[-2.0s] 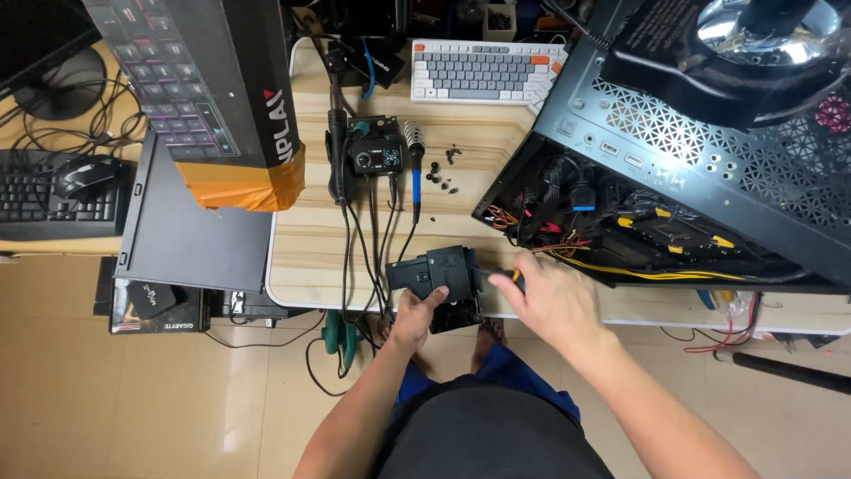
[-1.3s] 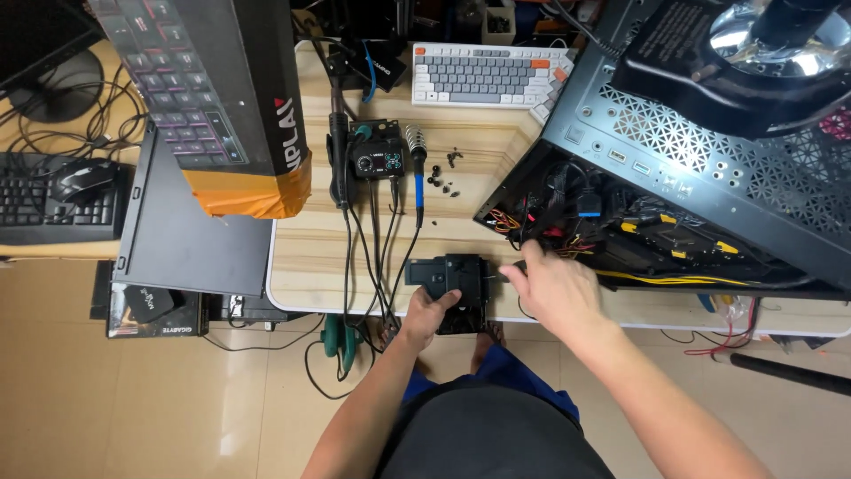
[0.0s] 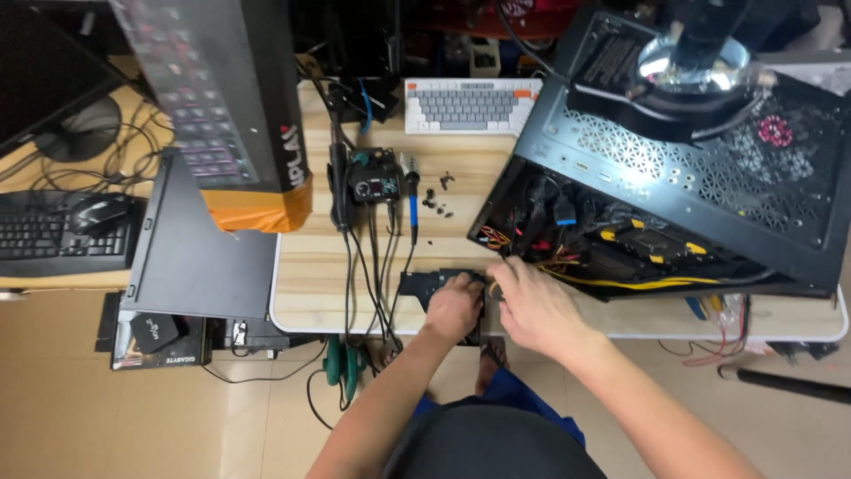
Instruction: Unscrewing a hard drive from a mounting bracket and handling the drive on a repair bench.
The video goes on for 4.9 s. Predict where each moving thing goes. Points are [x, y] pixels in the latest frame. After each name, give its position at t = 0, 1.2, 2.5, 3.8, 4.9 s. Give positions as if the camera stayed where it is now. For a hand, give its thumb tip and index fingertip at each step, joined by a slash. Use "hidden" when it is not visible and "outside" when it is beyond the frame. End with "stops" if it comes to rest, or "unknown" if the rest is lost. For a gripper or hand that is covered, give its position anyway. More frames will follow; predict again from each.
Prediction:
yellow and black screwdriver: [495, 289] [503, 284] [510, 289] [507, 292] [536, 345]
black metal mounting bracket: [432, 286] [424, 287] [426, 288] [423, 288] [449, 292]
hard drive with blue circuit board: [469, 326] [468, 326] [469, 328] [468, 328] [450, 325]
left hand: [482, 303]/[479, 288] [479, 295]/[476, 290] [480, 298]/[476, 295] [480, 296]/[474, 292] [435, 226]/[436, 229]
right hand: [499, 307]/[496, 272] [497, 299]/[514, 278] [501, 296]/[518, 280] [514, 304]/[509, 278] [552, 365]/[559, 349]

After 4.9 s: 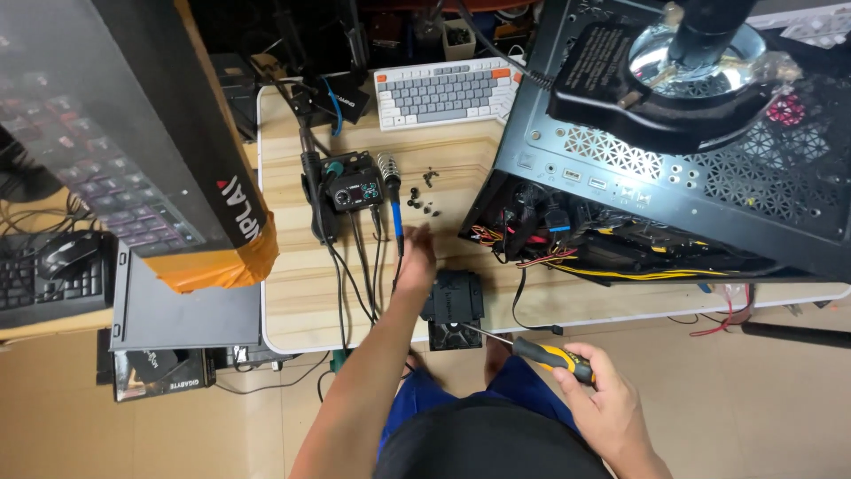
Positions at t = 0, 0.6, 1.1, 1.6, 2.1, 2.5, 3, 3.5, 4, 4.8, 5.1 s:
yellow and black screwdriver: [543, 353] [470, 338] [461, 346] [459, 340] [421, 338] [433, 315] [439, 331] [438, 335] [436, 333] [445, 321] [447, 325]
black metal mounting bracket: [455, 297] [455, 297] [455, 297] [455, 297] [436, 289] [430, 292] [435, 295] stops
left hand: [425, 232]/[426, 233] [425, 327]/[413, 316] [430, 324]/[427, 318] [431, 322]/[429, 319] [429, 324]/[428, 321] [427, 323]/[428, 322] [426, 330]/[415, 323] [432, 327]/[431, 318] [433, 324]/[432, 315] [431, 328]/[426, 320] [434, 329]/[427, 320]
right hand: [561, 374]/[567, 354] [471, 354]/[474, 329] [463, 361]/[463, 337] [454, 355]/[462, 328] [420, 352]/[417, 325] [420, 326]/[430, 301] [437, 343]/[432, 320] [438, 347]/[431, 326] [436, 346]/[432, 321] [435, 334]/[447, 312] [441, 336]/[451, 313]

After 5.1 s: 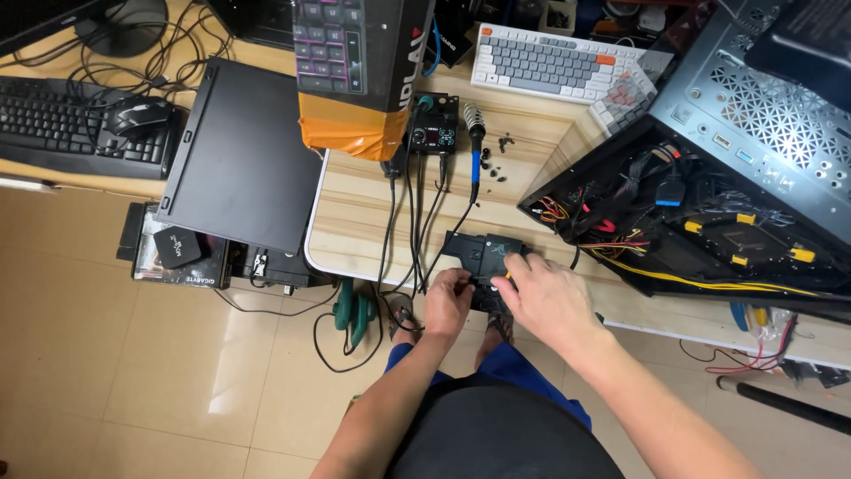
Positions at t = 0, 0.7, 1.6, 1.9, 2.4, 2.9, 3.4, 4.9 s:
yellow and black screwdriver: [507, 274] [493, 278] [487, 287] hidden hidden hidden hidden hidden
right hand: [498, 283]/[511, 265] [497, 288]/[493, 266] [488, 298]/[492, 272] [490, 297]/[486, 263] [486, 293]/[497, 267] [487, 301]/[486, 269] [490, 287]/[505, 266] [494, 281]/[510, 267]

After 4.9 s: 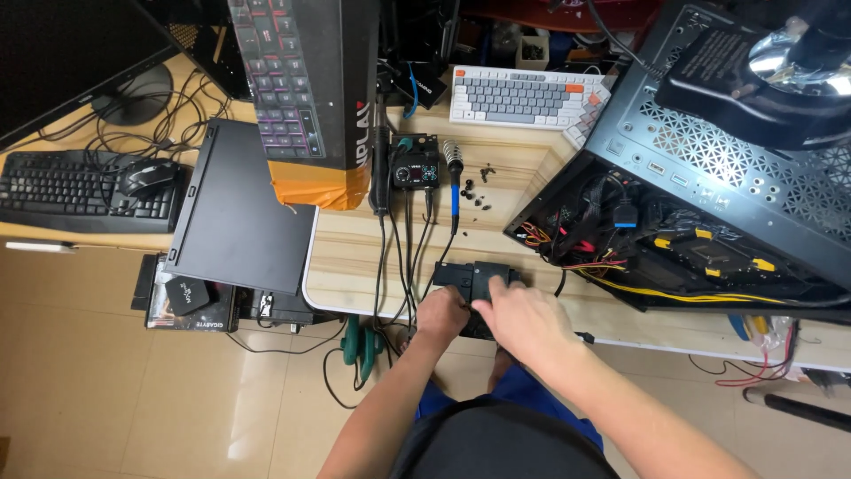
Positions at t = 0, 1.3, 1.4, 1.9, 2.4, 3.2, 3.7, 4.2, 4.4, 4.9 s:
yellow and black screwdriver: hidden [481, 308] hidden hidden hidden [574, 338] [580, 349] [568, 328] [585, 323] [626, 383]
left hand: [464, 306]/[459, 306] [463, 308]/[458, 309] [463, 311]/[458, 313] [460, 309]/[459, 313] [456, 308]/[457, 314] [456, 306]/[452, 309] [461, 304]/[451, 303] [464, 296]/[452, 294] [470, 262]/[461, 261] [468, 221]/[469, 220]
right hand: [477, 309]/[493, 294] [489, 323]/[489, 301] [482, 315]/[498, 300] [485, 318]/[493, 290] [494, 323]/[484, 314] [578, 349]/[579, 330] [590, 363]/[586, 344] [575, 341]/[581, 322] [600, 338]/[609, 323] [652, 400]/[653, 391]

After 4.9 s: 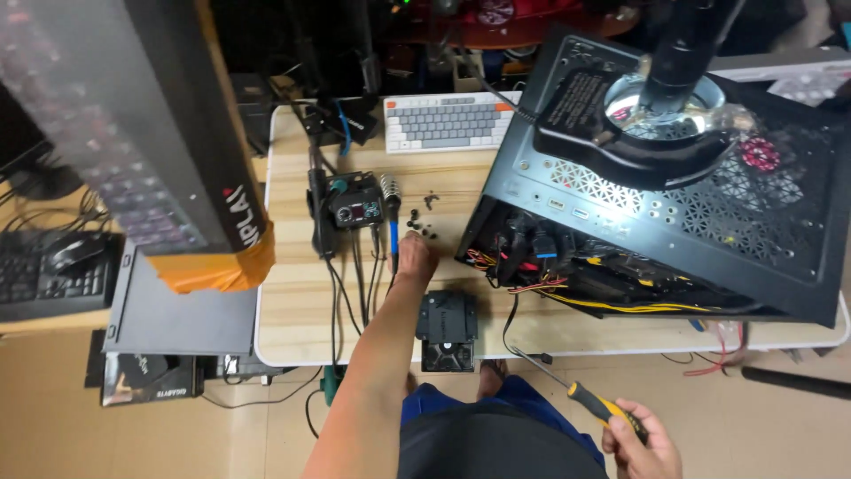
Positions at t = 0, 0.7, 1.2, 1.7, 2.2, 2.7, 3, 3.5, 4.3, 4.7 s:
yellow and black screwdriver: [590, 400] [558, 363] [528, 328] [518, 324] [520, 325] [519, 321] [519, 323] [524, 322] [523, 320] [518, 314]
black metal mounting bracket: [448, 317] [448, 317] [448, 317] [437, 316] [440, 328] [393, 415] [313, 375] [308, 325] [298, 315] [294, 313]
left hand: [423, 249]/[424, 248] [432, 306]/[433, 314] [407, 346]/[403, 338] [414, 322]/[417, 322] [413, 334]/[418, 336] [377, 378]/[387, 372] [290, 356]/[299, 351] [282, 313]/[287, 309] [270, 301]/[265, 297] [401, 368]/[402, 369]
right hand: [616, 416]/[618, 405] [580, 371]/[577, 365] [528, 339]/[543, 322] [530, 346]/[551, 317] [529, 351]/[549, 318] [528, 349]/[546, 319] [528, 351]/[547, 319] [532, 349]/[554, 319] [529, 340]/[544, 320] [529, 334]/[545, 315]

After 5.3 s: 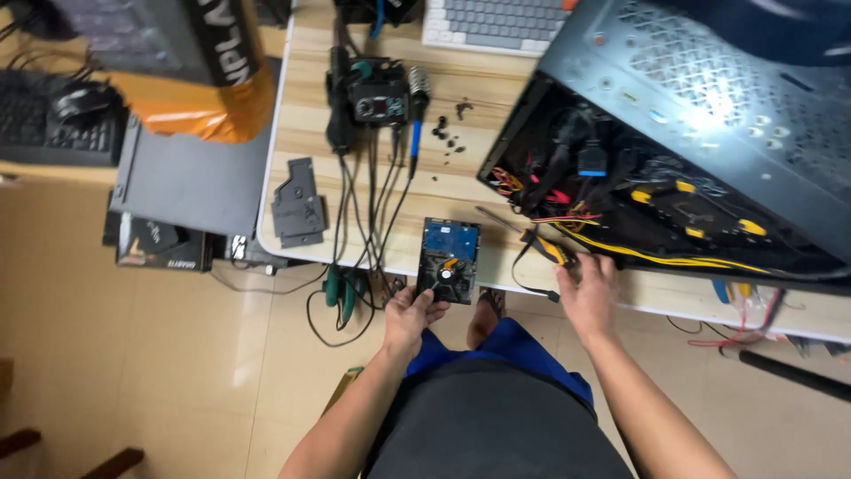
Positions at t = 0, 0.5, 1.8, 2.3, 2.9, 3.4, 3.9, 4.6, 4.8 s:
yellow and black screwdriver: [543, 246] [543, 244] [542, 244] [540, 242] [544, 242] [542, 242] [540, 247] [563, 350] [544, 366]
hard drive with blue circuit board: [448, 261] [429, 257] [448, 268] [442, 268] [433, 238] stops
left hand: [430, 290]/[430, 287] [418, 292]/[424, 288] [421, 300]/[427, 294] [411, 295]/[419, 291] [413, 263]/[418, 265] [414, 258]/[404, 261] [411, 270]/[395, 269] [338, 210]/[279, 206] [322, 213]/[268, 206]
right hand: [558, 267]/[578, 254] [555, 268]/[579, 253] [556, 266]/[579, 254] [549, 262]/[573, 253] [551, 262]/[578, 252] [551, 265]/[571, 257] [544, 268]/[563, 249] [569, 370]/[581, 359] [552, 390]/[557, 376]

